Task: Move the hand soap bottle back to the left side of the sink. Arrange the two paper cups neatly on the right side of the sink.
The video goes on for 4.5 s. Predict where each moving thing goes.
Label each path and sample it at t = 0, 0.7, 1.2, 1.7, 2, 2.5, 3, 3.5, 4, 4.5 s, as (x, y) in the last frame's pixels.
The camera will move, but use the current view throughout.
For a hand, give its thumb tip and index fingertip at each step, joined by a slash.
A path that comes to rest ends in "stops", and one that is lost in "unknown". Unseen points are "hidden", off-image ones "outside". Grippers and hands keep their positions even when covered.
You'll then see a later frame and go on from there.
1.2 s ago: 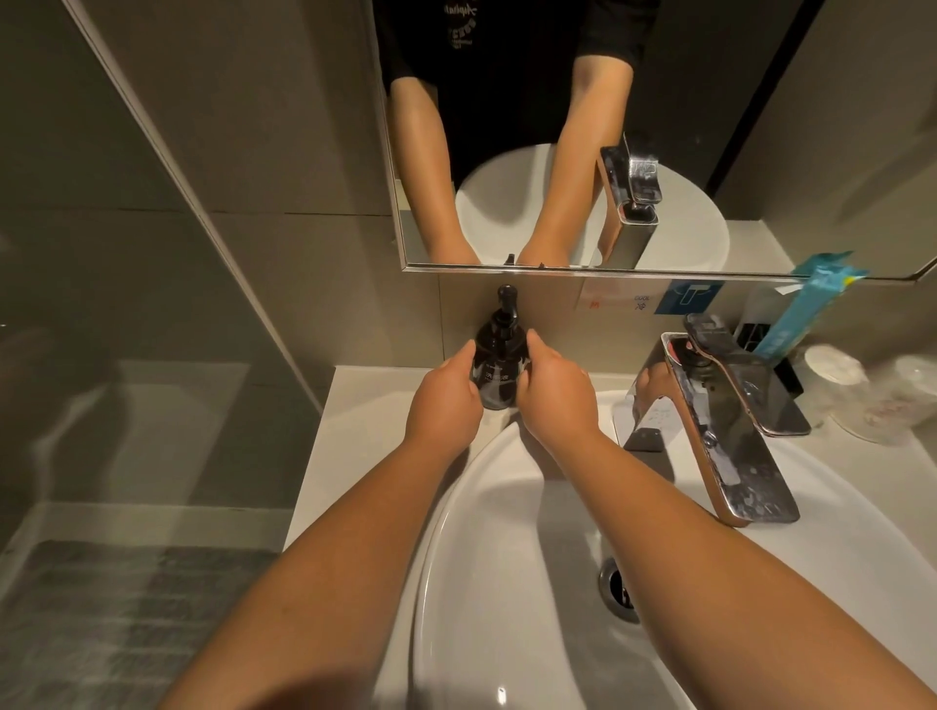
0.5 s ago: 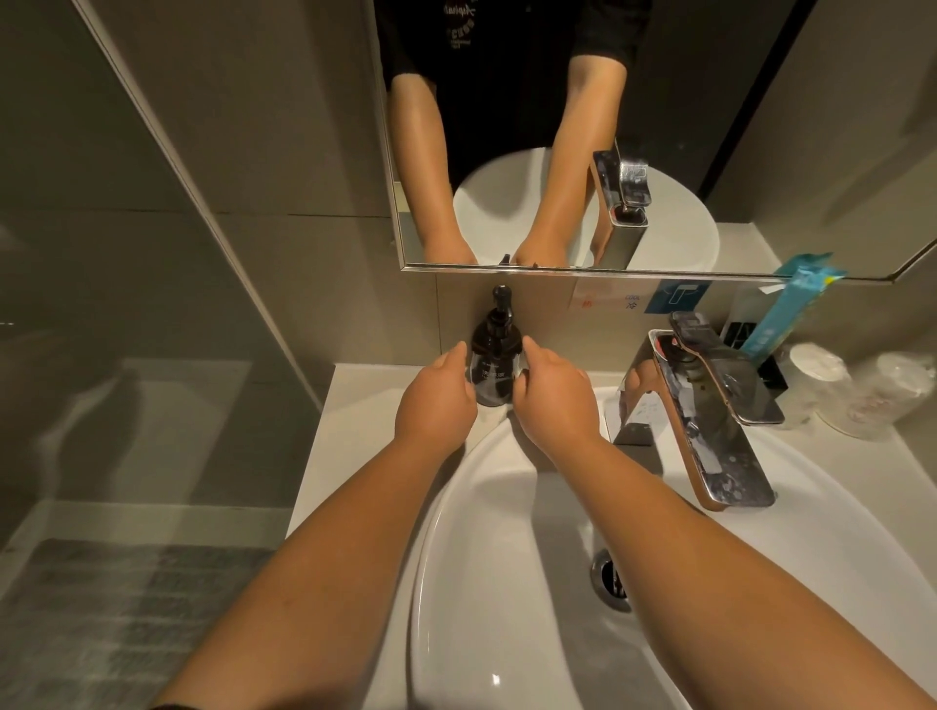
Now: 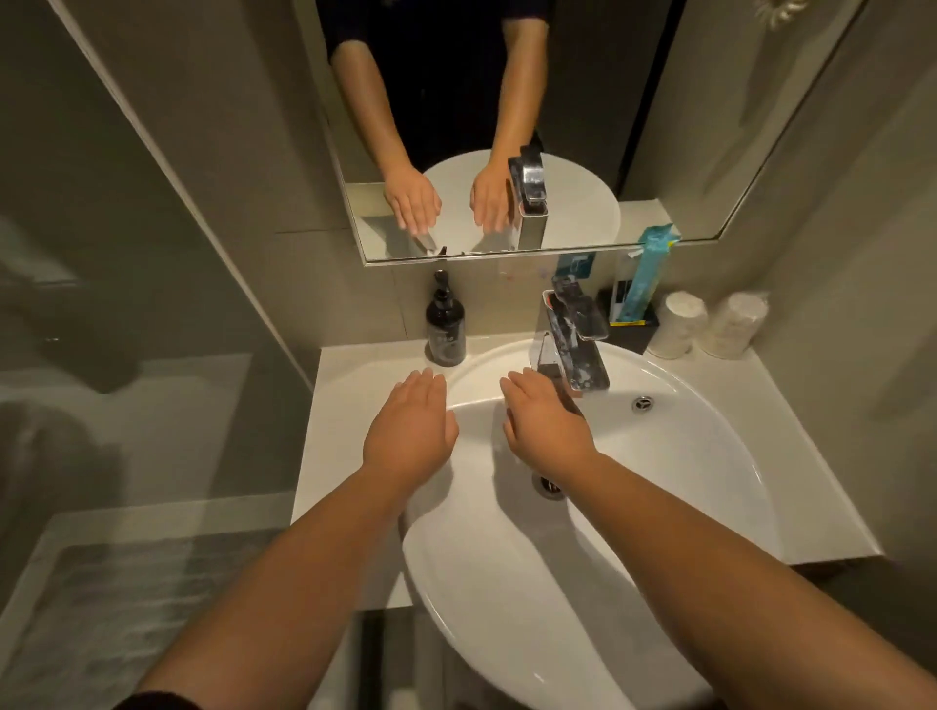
left hand: (447, 405)/(438, 369) (653, 418)/(640, 377) (664, 389)/(648, 361) stops
right hand: (508, 411)/(505, 387) (714, 416)/(712, 381) (720, 379)/(715, 353) (714, 329)/(706, 300) (695, 315)/(670, 302) (680, 324)/(682, 318) (673, 322)/(671, 302) (745, 317)/(741, 308) (760, 321)/(734, 316) (761, 331)/(739, 321)

